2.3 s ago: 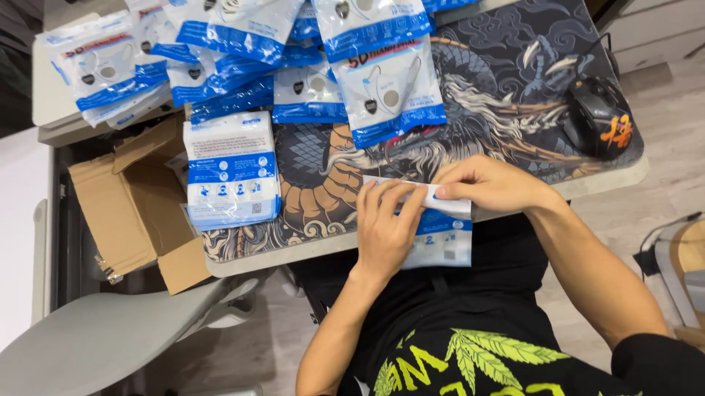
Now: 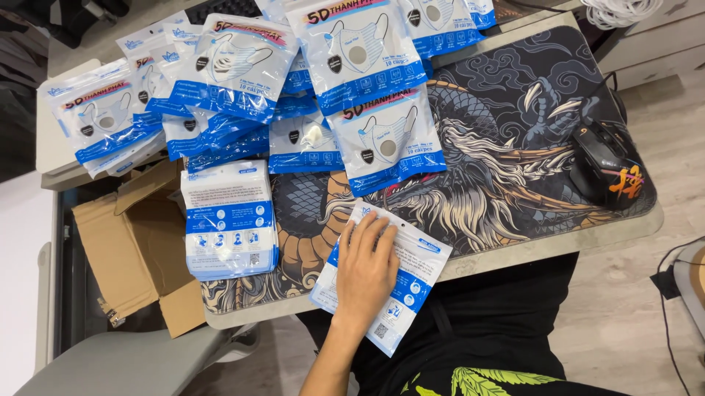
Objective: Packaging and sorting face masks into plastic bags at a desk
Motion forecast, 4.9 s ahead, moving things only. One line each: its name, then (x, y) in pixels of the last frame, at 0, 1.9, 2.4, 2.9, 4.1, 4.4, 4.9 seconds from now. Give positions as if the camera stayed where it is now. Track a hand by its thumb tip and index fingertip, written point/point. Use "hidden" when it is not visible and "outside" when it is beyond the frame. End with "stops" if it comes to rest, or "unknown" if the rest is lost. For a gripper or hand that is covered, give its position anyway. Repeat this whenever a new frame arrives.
stack of grey face masks: hidden hidden hidden (674, 59) (494, 135) stops

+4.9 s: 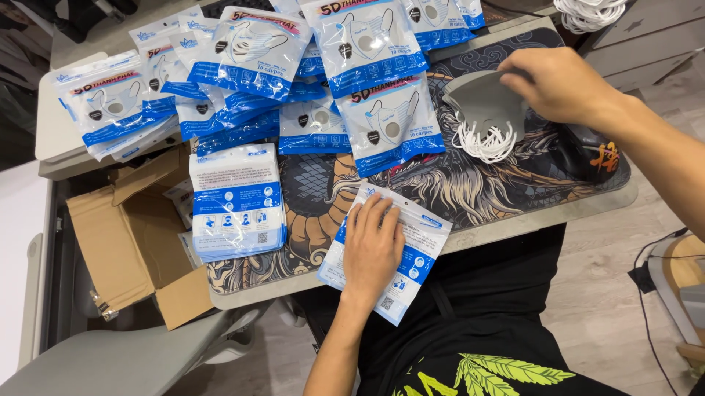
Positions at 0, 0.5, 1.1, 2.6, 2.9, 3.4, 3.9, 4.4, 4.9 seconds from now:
blue and white plastic mask bag: (386, 252) (383, 251) (364, 257) stops
grey face mask: (489, 101) (465, 189) (433, 234) (394, 223) (397, 226) (395, 228) (389, 222) (374, 215) hidden
grey face mask: hidden hidden hidden hidden hidden (509, 100) (485, 181) (402, 247) (388, 235)
left hand: (397, 222)/(396, 211) (393, 219)/(396, 208) (417, 244)/(414, 237) (380, 225)/(391, 214) (384, 227)/(393, 212) (383, 230)/(392, 214) (372, 221)/(380, 208) (377, 219)/(391, 219) (367, 217)/(383, 217)
right hand: (505, 81)/(503, 73) (479, 172)/(478, 150) (447, 220)/(448, 189) (490, 116)/(496, 95) (505, 103)/(517, 73) (540, 68)/(535, 57) (501, 173)/(498, 164) (391, 217)/(386, 213) (382, 208)/(380, 201)

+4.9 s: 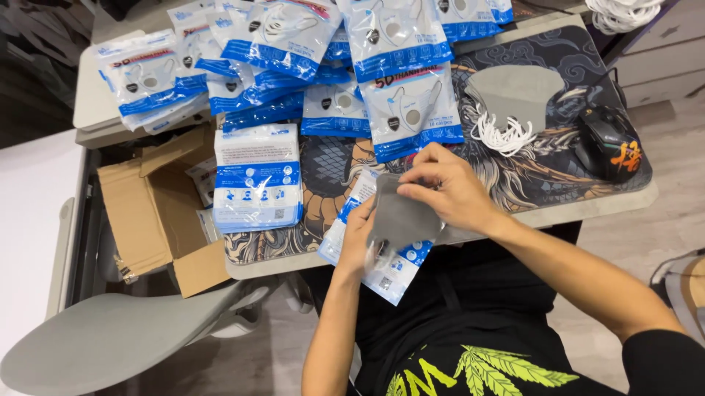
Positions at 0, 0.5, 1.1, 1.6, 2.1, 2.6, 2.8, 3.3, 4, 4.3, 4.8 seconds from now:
grey face mask: hidden hidden hidden (416, 207) (419, 212) (423, 215) stops
left hand: (387, 195)/(402, 197) (395, 208)/(407, 207) (372, 200)/(405, 199) (395, 204)/(404, 203) (398, 209)/(407, 202) (401, 212)/(411, 206) (403, 213)/(413, 205) (403, 214)/(414, 210) stops
right hand: (402, 188)/(401, 181) (399, 187)/(395, 181) (402, 183)/(400, 167) (498, 89)/(510, 61) (526, 75)/(532, 61) (528, 84)/(531, 59) (527, 85)/(530, 59) (529, 80)/(532, 69) (529, 80)/(526, 60) (529, 81)/(527, 58) (528, 83)/(531, 62)

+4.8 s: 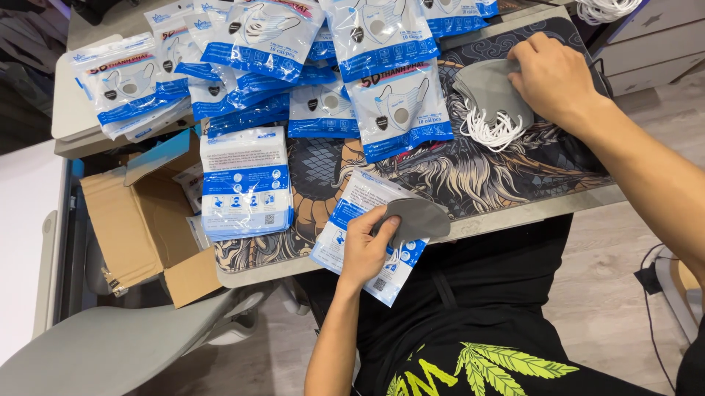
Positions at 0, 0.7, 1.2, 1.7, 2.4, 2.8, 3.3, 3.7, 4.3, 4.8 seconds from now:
grey face mask: (415, 219) (415, 219) (403, 205) (408, 208) (414, 211) (416, 216) (416, 216) (413, 214) (392, 196) (403, 203)
grey face mask: (496, 88) (513, 87) (520, 210) (403, 216) hidden hidden hidden hidden hidden hidden
grey face mask: hidden hidden hidden hidden hidden hidden (497, 94) (514, 114) (421, 221) (414, 211)
left hand: (396, 217)/(405, 215) (395, 218)/(402, 216) (381, 207)/(387, 199) (391, 213)/(396, 203) (395, 215)/(397, 211) (393, 215)/(384, 232) (394, 216)/(398, 221) (391, 215)/(382, 231) (387, 212)/(395, 209) (383, 209)/(399, 207)
right hand: (514, 78)/(516, 57) (557, 60)/(529, 67) (545, 186)/(530, 184) (412, 197)/(414, 190) (428, 160)/(425, 150) (500, 86)/(503, 55) (512, 69)/(515, 65) (558, 78)/(524, 76) (420, 204)/(423, 201) (412, 191)/(416, 183)

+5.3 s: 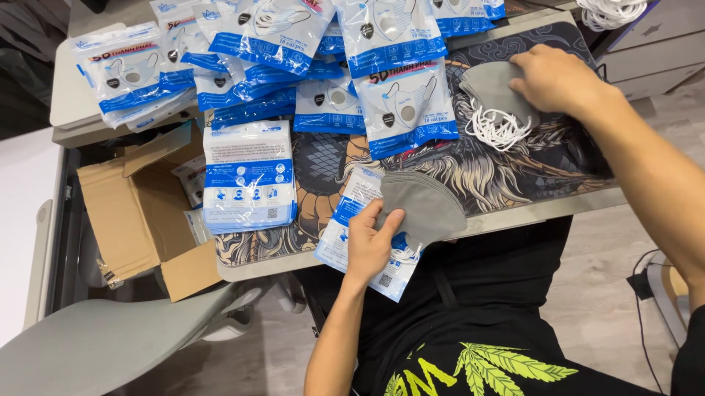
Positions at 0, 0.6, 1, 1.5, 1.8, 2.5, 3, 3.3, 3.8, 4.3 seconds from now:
grey face mask: hidden hidden hidden hidden hidden (499, 89) (519, 95) (512, 159) (418, 208) hidden
right hand: (511, 83)/(513, 57) (515, 83)/(513, 61) (516, 84)/(516, 70) (515, 83)/(513, 69) (516, 82)/(513, 67) (516, 82)/(518, 64) (580, 65)/(539, 69) (553, 146)/(547, 134) (423, 187)/(426, 180) (431, 220)/(432, 225)

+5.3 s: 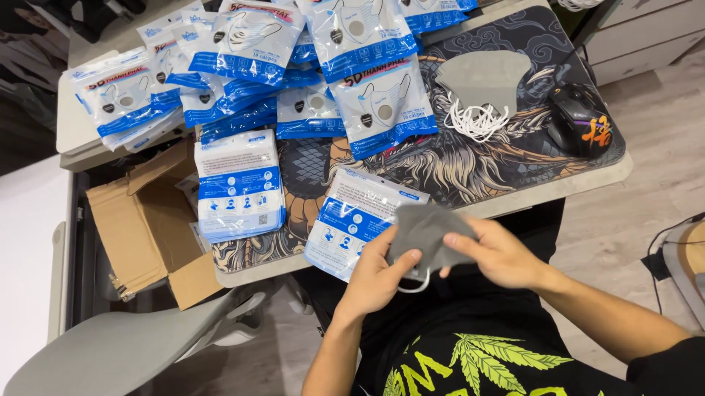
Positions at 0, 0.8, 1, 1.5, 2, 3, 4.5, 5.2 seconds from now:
grey face mask: (430, 236) (407, 179) (405, 181) (401, 185) (404, 186) (414, 218) (380, 208) hidden
grey face mask: hidden hidden hidden hidden hidden hidden (473, 100) (378, 216)
left hand: (418, 249)/(424, 231) (418, 207)/(386, 173) (430, 201)/(389, 163) (437, 205)/(396, 155) (441, 209)/(399, 156) (425, 235)/(384, 161) (366, 207)/(373, 204) (368, 206)/(373, 210)
right hand: (443, 241)/(428, 249) (416, 194)/(405, 170) (410, 199)/(405, 169) (406, 203)/(402, 172) (409, 203)/(405, 170) (425, 219)/(413, 213) (511, 72)/(485, 63) (383, 193)/(384, 192)

